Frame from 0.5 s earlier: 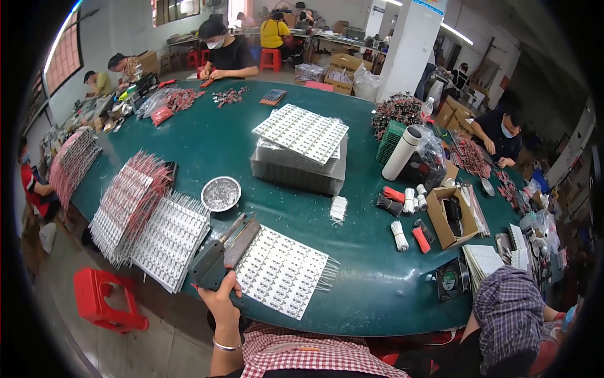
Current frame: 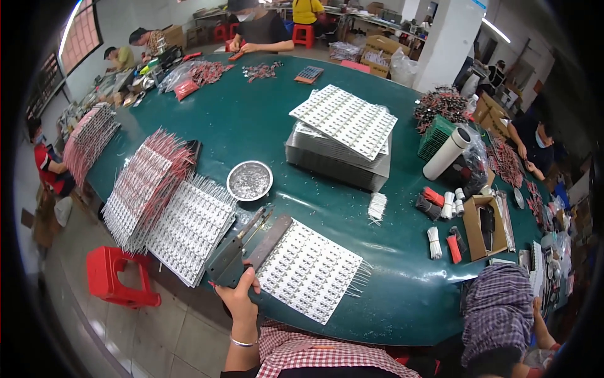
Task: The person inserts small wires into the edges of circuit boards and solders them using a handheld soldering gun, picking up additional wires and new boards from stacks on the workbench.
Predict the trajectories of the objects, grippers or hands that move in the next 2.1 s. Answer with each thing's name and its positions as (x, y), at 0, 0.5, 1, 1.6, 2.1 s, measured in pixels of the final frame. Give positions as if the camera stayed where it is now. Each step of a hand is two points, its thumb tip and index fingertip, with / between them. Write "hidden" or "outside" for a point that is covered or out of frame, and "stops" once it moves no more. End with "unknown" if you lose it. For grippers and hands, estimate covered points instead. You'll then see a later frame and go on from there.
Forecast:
dark green soldering gun: (231, 258) (228, 247) (228, 255) (236, 253) (243, 252)
left hand: (251, 269)/(243, 259) (250, 259)/(239, 247) (247, 265)/(237, 253) (256, 268)/(245, 254) (260, 265)/(248, 251)

